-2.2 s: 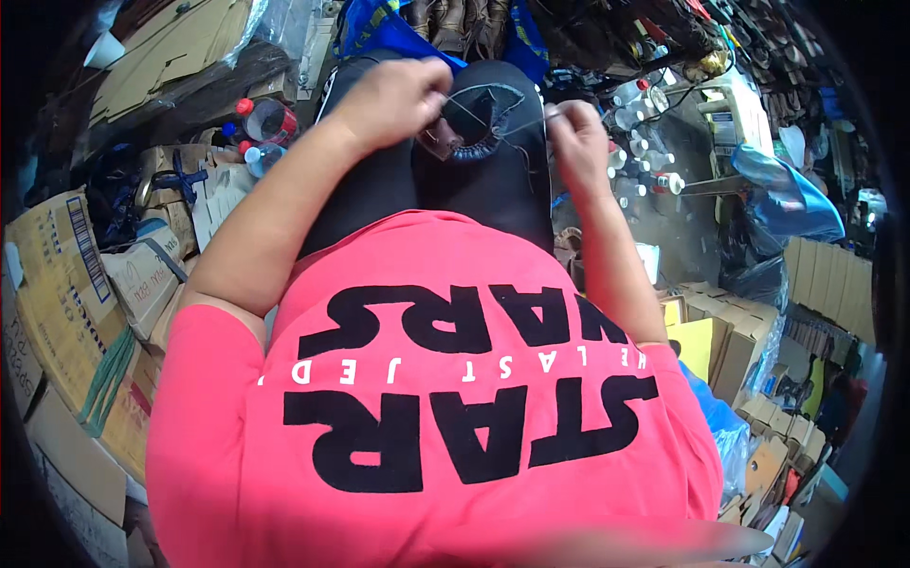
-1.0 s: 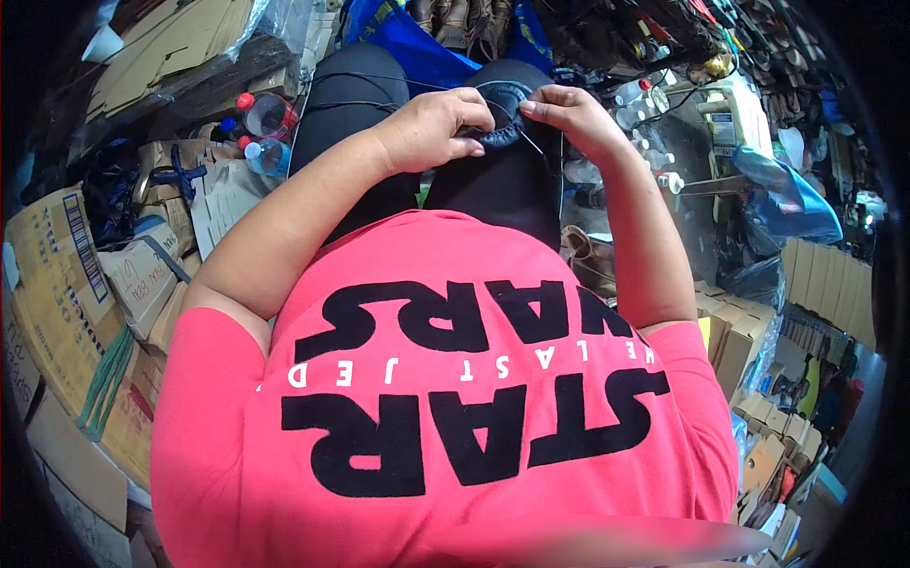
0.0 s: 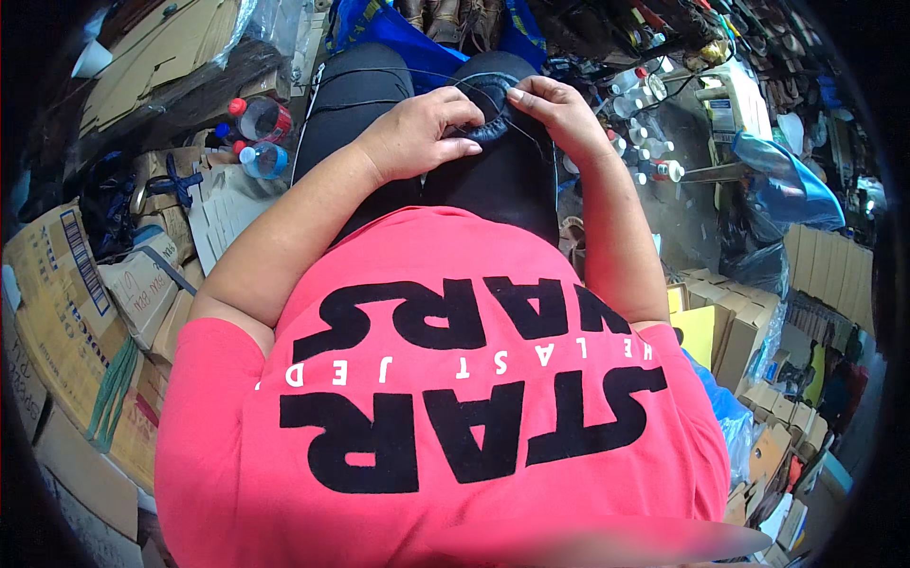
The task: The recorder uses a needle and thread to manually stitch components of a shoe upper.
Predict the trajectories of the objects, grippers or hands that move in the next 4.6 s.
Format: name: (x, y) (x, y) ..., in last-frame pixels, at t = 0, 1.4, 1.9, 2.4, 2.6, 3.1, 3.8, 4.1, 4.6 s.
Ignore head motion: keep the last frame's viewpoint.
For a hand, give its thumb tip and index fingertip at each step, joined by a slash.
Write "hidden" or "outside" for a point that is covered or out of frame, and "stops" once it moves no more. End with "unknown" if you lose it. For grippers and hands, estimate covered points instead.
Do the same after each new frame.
needle with dark thread: (505, 82) (524, 137) (507, 112) (511, 106) (513, 103) (502, 106) (488, 103) (492, 107) (496, 110)
left hand: (471, 148)/(476, 123) (482, 149)/(479, 122) (497, 95)/(501, 84) (491, 99)/(508, 99) (499, 101)/(512, 100) (489, 93)/(505, 86) (452, 114)/(468, 104) (449, 105)/(472, 97) (456, 108)/(479, 101)
right hand: (509, 94)/(509, 102) (544, 152)/(562, 171) (533, 131)/(523, 118) (531, 123)/(524, 110) (534, 122)/(523, 109) (515, 124)/(512, 112) (523, 146)/(511, 119) (538, 129)/(513, 112) (536, 129)/(513, 113)

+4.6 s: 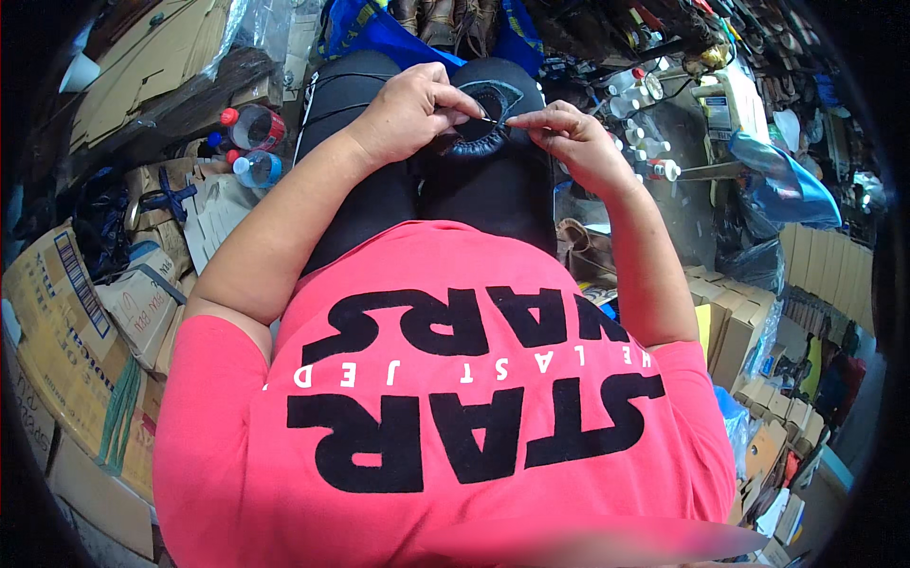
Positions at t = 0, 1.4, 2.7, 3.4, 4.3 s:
needle with dark thread: (495, 121) (523, 149) (521, 100) (513, 125) (511, 120)
left hand: (454, 119)/(477, 112) (480, 116)/(478, 112) (387, 77)/(385, 81) unknown
right hand: (535, 139)/(512, 123) (569, 160)/(566, 158) (572, 72)/(560, 75) (711, 237)/(716, 230) (586, 125)/(593, 150)

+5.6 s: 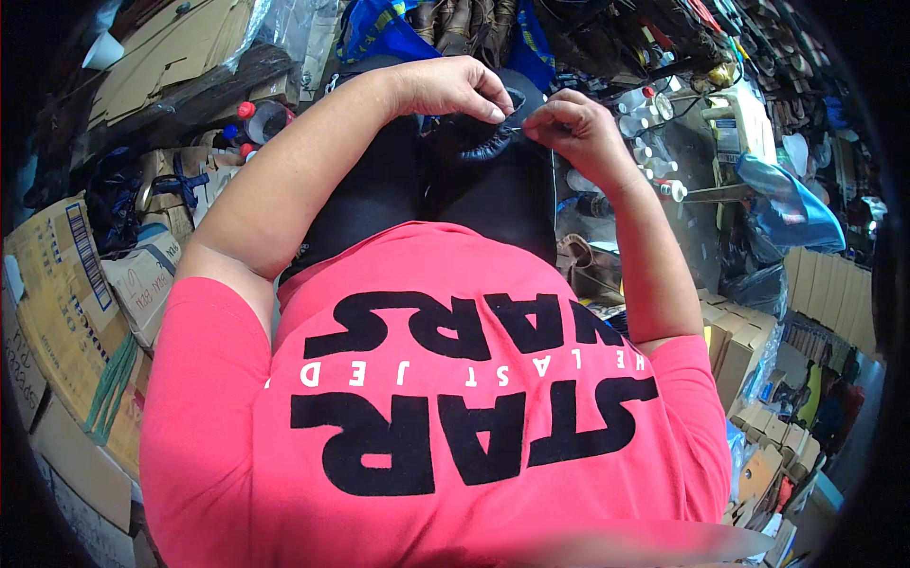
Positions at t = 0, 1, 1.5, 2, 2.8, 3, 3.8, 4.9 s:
needle with dark thread: (516, 126) (504, 99) (501, 140) (512, 128) (514, 134) (517, 138) (521, 136) (500, 96)
left hand: (503, 123)/(507, 118) (491, 121)/(511, 98) (436, 111)/(425, 107) (423, 123)/(406, 120) (414, 16)/(391, 47) (398, 20)/(374, 46) (300, 25)/(329, 31) (374, 83)/(371, 48)
right hand: (536, 135)/(529, 125) (520, 137)/(512, 128) (521, 157)/(525, 142) (592, 94)/(574, 98) (596, 109)/(587, 137) (599, 114)/(594, 144) (598, 134)/(598, 105) (511, 107)/(521, 124)

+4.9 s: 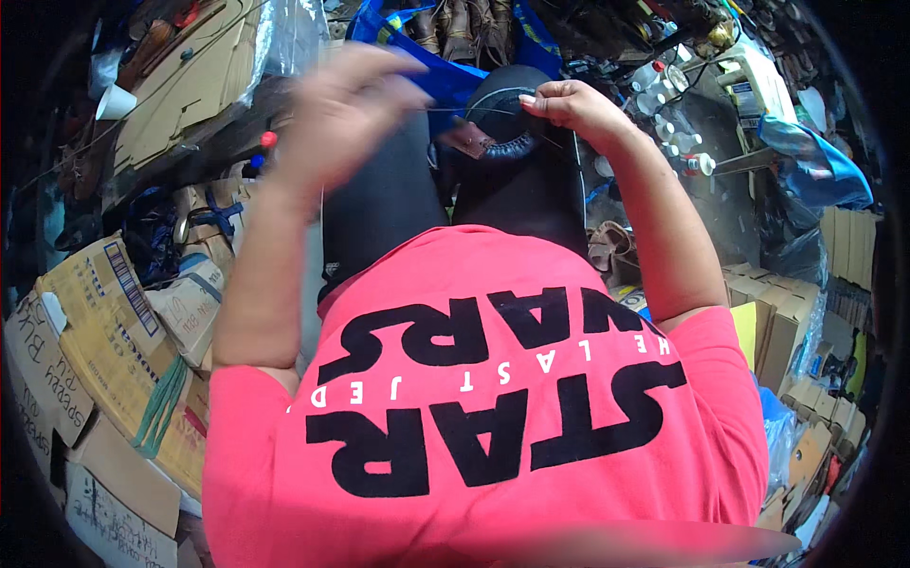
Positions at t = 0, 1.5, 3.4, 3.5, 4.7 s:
dark leather shoe upper: (492, 132) outside (246, 141) (249, 142) (277, 111)
needle with dark thread: (506, 92) outside (338, 142) (342, 141) (432, 114)
left hand: (378, 100)/(369, 68) (345, 1)/outside (270, 160)/(251, 147) (273, 158)/(253, 144) (295, 133)/(275, 126)
right hand: (519, 102)/(532, 117) (626, 181)/(629, 181) (487, 144)/(489, 141) (492, 144)/(494, 141) (510, 131)/(520, 126)

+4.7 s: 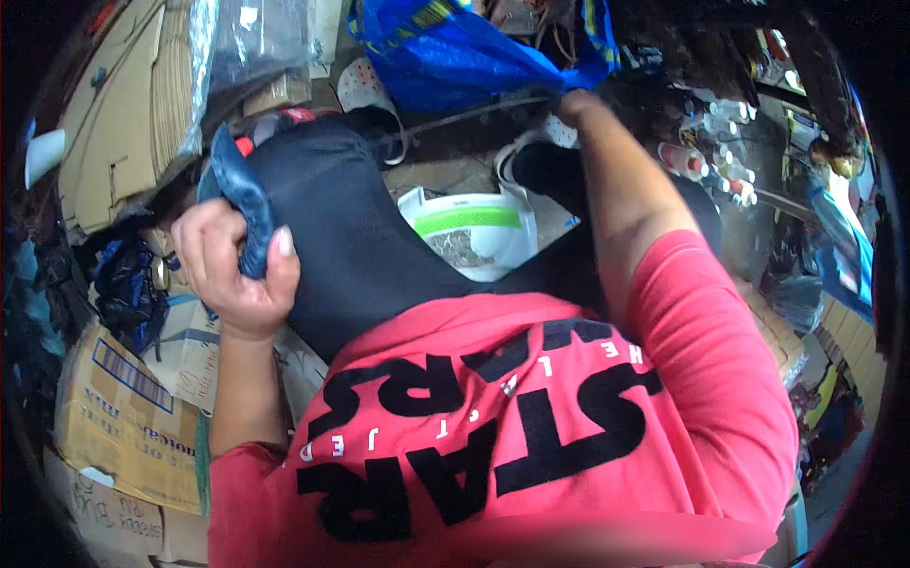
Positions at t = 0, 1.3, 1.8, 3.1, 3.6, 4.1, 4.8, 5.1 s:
dark leather shoe upper: (239, 196) (218, 206) (274, 149) (306, 143) (306, 140) (312, 137) (325, 133) (310, 159)
small dark-handled awl: hidden hidden (537, 123) (392, 149) (384, 154) (391, 160) (399, 148) (362, 153)
left hand: (277, 229)/(243, 223) (264, 230)/(225, 223) (315, 177)/(280, 154) (357, 180)/(331, 148) (355, 180)/(332, 152) (318, 137)/(307, 96) (346, 143)/(335, 115) (334, 158)/(321, 125)
right hand: (554, 113)/(565, 106) (519, 110)/(519, 113) (532, 118)/(524, 119) (421, 179)/(386, 137) (415, 184)/(380, 147) (401, 181)/(376, 150) (400, 168)/(379, 145) (392, 170)/(375, 134)

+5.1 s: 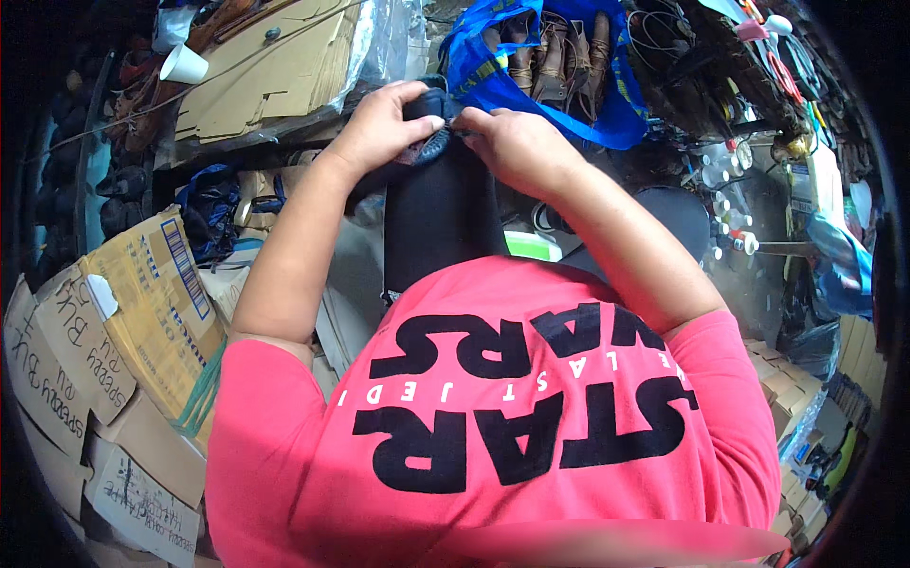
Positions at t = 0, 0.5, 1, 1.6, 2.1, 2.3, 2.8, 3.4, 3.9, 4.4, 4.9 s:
small dark-handled awl: (458, 131) (510, 135) (470, 133) (463, 132) (461, 132) (460, 131) (455, 131) (464, 135) (463, 90) (501, 120) (491, 138)
left hand: (444, 125)/(438, 109) (449, 133)/(449, 122) (443, 132)/(442, 121) (446, 128)/(440, 121) (443, 132)/(445, 120) (441, 133)/(444, 122) (443, 138)/(446, 126) (442, 132)/(441, 123) (444, 125)/(425, 81) (442, 153)/(435, 126) (445, 155)/(440, 127)
right hand: (474, 142)/(467, 123) (523, 139)/(520, 136) (475, 135)/(483, 141) (468, 136)/(476, 138) (465, 137)/(477, 138) (466, 135)/(476, 135) (461, 135)/(464, 133) (471, 142)/(482, 137) (449, 109)/(455, 89) (499, 137)/(491, 115) (484, 152)/(480, 136)

